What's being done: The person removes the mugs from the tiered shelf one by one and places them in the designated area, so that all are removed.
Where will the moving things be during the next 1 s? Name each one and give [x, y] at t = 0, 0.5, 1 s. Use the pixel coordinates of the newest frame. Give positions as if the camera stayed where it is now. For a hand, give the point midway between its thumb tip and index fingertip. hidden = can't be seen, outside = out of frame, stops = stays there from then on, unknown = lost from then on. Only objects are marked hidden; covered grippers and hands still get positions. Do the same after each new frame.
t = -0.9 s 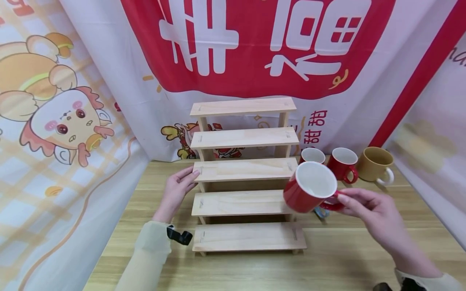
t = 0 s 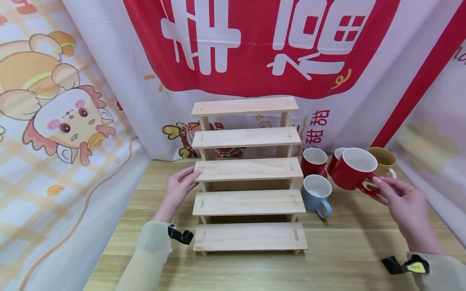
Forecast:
red mug with white interior: [354, 169] [346, 187] [348, 190]
right hand: [370, 180] [355, 195] [354, 200]

